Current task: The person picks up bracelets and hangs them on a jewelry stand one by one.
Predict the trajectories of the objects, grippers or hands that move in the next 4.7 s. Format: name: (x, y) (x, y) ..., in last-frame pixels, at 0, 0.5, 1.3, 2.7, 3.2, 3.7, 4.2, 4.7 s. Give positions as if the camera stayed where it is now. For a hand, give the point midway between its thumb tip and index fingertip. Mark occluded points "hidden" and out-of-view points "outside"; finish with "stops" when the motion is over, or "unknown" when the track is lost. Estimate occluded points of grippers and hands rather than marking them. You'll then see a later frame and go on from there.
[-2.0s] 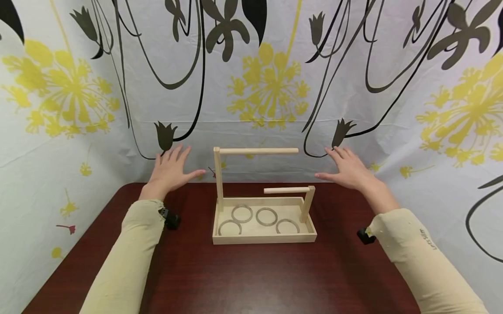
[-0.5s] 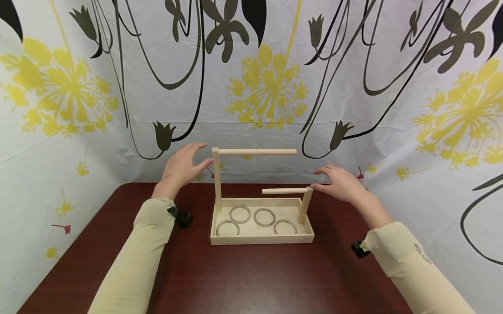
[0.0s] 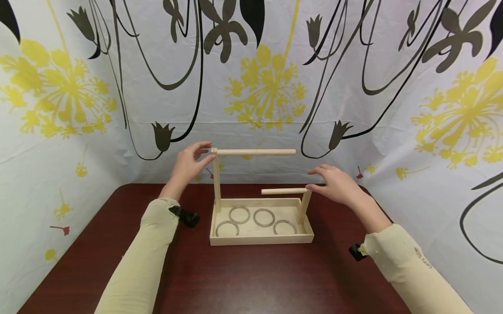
right hand: (312, 180) (307, 182) (297, 185) (275, 195) (268, 200) (263, 206) (257, 211) (252, 214)

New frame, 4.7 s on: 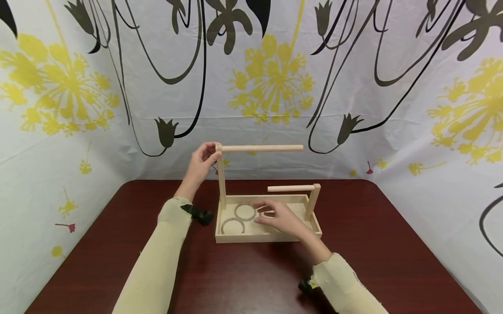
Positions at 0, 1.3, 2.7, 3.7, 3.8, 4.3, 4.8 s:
translucent pale bangle bracelet: (245, 212) (245, 212) (244, 212) (241, 206) (240, 205) (237, 199) (239, 194)
right hand: (258, 213) (255, 203) (249, 210) (244, 204) (243, 204) (241, 198) (243, 193)

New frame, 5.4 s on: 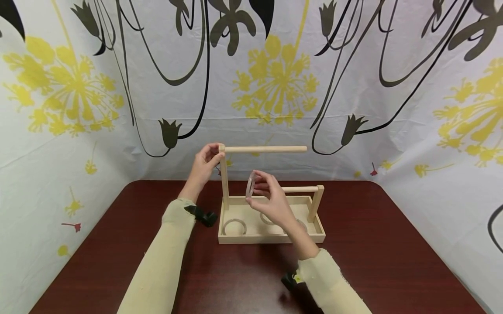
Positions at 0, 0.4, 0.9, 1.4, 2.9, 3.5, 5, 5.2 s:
translucent pale bangle bracelet: (251, 186) (258, 180) (269, 174) (280, 170) (303, 158) (301, 156) (276, 154) (273, 155)
right hand: (256, 186) (262, 180) (274, 174) (285, 169) (309, 157) (307, 152) (281, 155) (278, 156)

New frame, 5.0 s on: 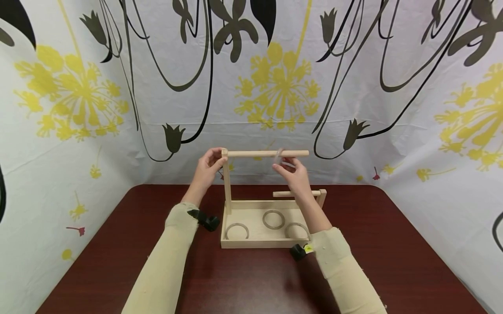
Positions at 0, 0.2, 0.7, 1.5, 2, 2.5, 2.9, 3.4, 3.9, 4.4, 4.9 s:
translucent pale bangle bracelet: (278, 158) (275, 159) (269, 159) stops
right hand: (283, 159) (280, 160) (274, 161) (272, 161) (272, 162) (275, 162) (277, 163) (279, 163) (280, 164) (281, 168) (281, 174)

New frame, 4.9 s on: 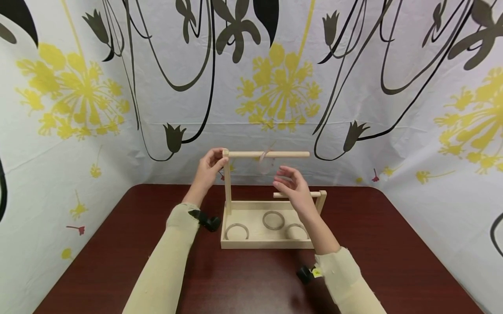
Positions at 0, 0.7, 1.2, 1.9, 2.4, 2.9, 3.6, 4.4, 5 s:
translucent pale bangle bracelet: (273, 220) (273, 220) (273, 220) (273, 220) (273, 220) (273, 220) (267, 224) (260, 221) (254, 219)
right hand: (282, 174) (277, 190) (273, 207) (276, 210) (281, 207) (277, 212) (270, 224) (261, 221) (256, 218)

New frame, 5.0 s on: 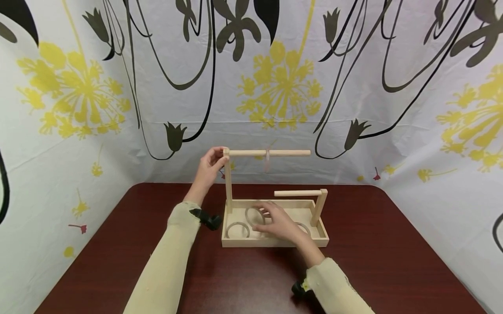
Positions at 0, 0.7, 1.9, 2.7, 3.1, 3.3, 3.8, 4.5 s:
translucent pale bangle bracelet: (255, 217) (252, 216) (263, 206) (269, 197) (275, 191) (279, 185) (290, 169) (305, 157)
right hand: (256, 217) (254, 216) (265, 207) (273, 198) (278, 192) (283, 186) (294, 169) (309, 155)

